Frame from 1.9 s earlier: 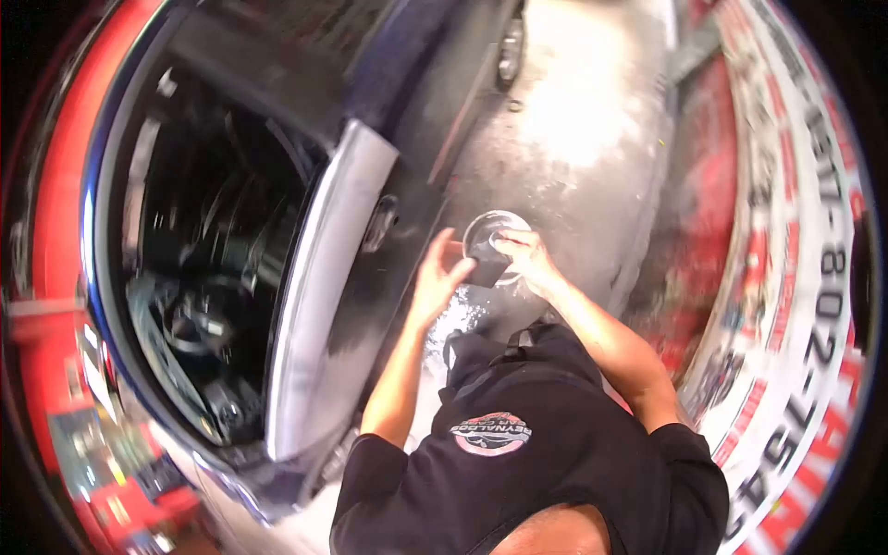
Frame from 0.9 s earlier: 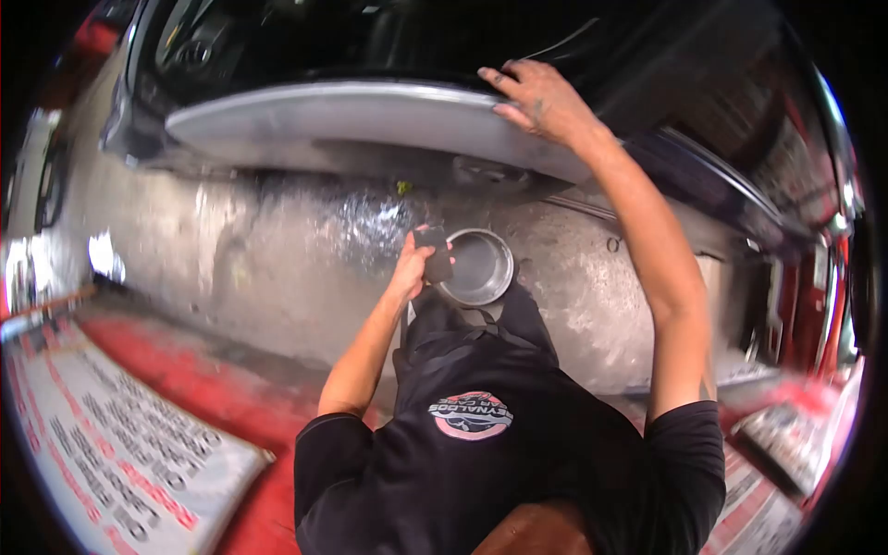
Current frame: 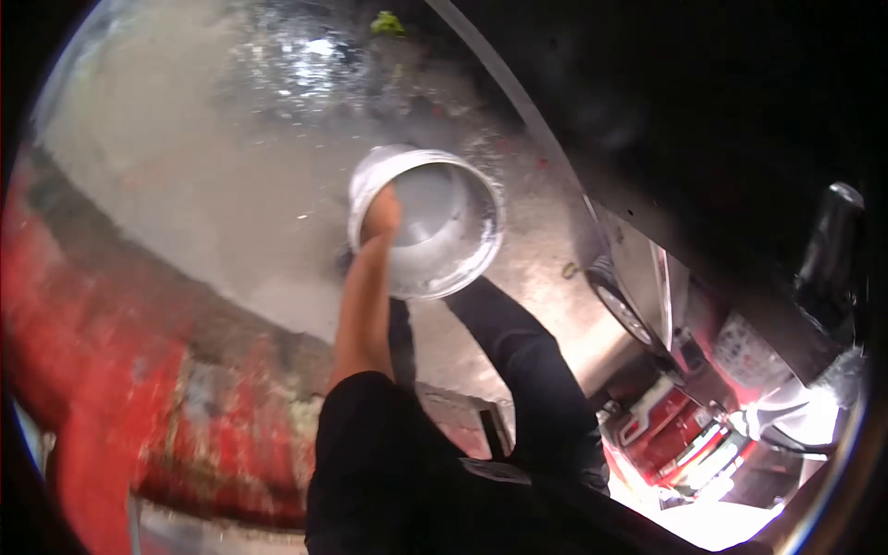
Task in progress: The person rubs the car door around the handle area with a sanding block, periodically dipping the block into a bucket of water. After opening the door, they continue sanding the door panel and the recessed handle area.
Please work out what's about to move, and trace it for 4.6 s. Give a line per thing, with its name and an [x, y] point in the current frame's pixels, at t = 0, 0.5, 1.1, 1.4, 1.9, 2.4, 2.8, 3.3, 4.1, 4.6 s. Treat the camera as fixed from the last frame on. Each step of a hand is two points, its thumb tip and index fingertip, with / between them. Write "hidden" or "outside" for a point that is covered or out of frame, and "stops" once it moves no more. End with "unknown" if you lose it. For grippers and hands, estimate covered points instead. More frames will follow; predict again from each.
dark gray sanding block with sandpaper: [495, 333] [533, 234] [736, 363] [793, 368] [843, 270] [835, 224] [821, 273] [830, 246] [819, 263] [818, 249]
left hand: [386, 193]/[384, 172] [541, 246]/[550, 222] [735, 370]/[759, 338] [841, 339]/[837, 315] [846, 277]/[832, 276] [844, 229]/[832, 238] [840, 257]/[833, 263] [844, 235]/[838, 245] [839, 254]/[829, 243] [839, 239]/[825, 233]

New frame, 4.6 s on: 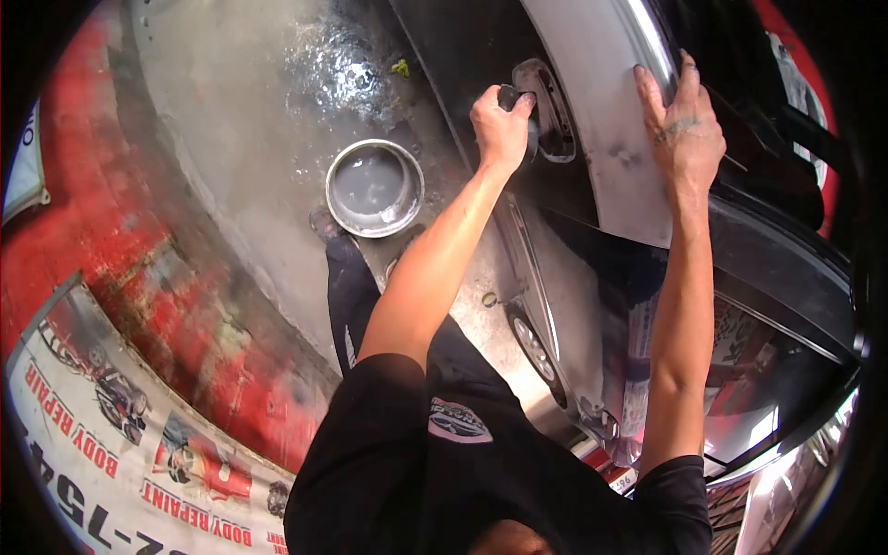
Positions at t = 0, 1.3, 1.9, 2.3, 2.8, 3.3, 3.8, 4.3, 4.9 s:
dark gray sanding block with sandpaper: [513, 103] [537, 132] [520, 111] [535, 148] [537, 156] [526, 128] [512, 129] [561, 155] [560, 151]
left hand: [531, 95]/[519, 96] [546, 125]/[538, 118] [535, 110]/[522, 105] [557, 146]/[552, 144] [556, 144]/[556, 141] [537, 120]/[525, 118] [514, 135]/[512, 124] [561, 156]/[562, 151] [559, 158]/[557, 155]

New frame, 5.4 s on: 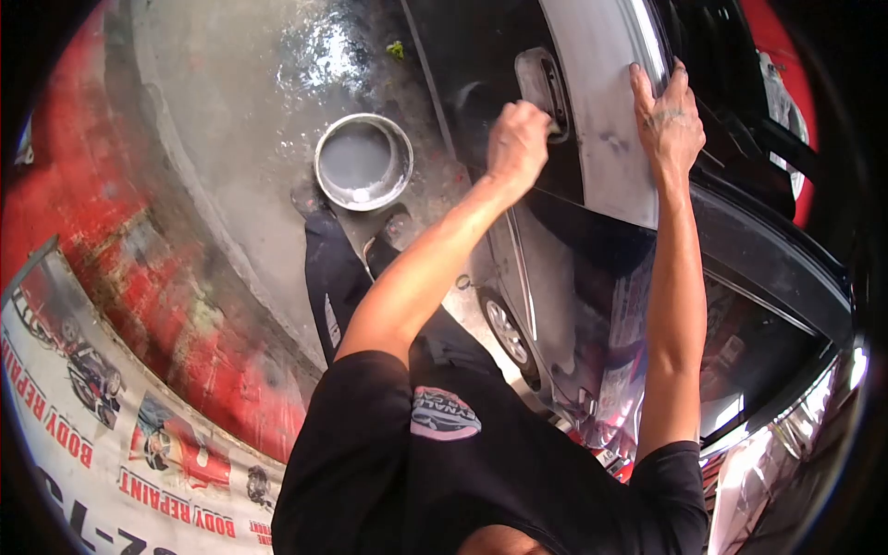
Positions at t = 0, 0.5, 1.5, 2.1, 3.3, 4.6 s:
dark gray sanding block with sandpaper: [549, 126] [555, 140] [546, 127] [559, 131] [562, 135] [505, 139]
left hand: [540, 131]/[544, 122] [544, 145]/[551, 137] [533, 136]/[545, 125] [564, 136]/[564, 130] [559, 139]/[562, 135] [517, 114]/[508, 110]

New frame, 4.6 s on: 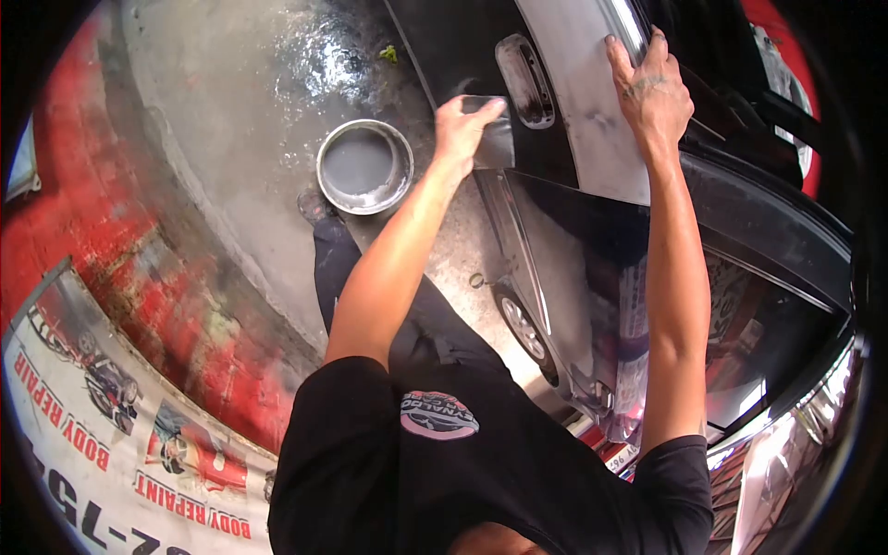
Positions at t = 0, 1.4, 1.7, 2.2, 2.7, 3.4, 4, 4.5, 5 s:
dark gray sanding block with sandpaper: [491, 130] [514, 121] [522, 136] [520, 114] [510, 106] [527, 131] [523, 126] [524, 118] [533, 126]
left hand: [500, 104]/[492, 101] [520, 104]/[511, 105] [530, 110]/[523, 109] [529, 96]/[518, 93] [517, 85]/[510, 83] [524, 109]/[516, 113] [535, 110]/[531, 109] [531, 100]/[522, 99] [540, 105]/[531, 101]

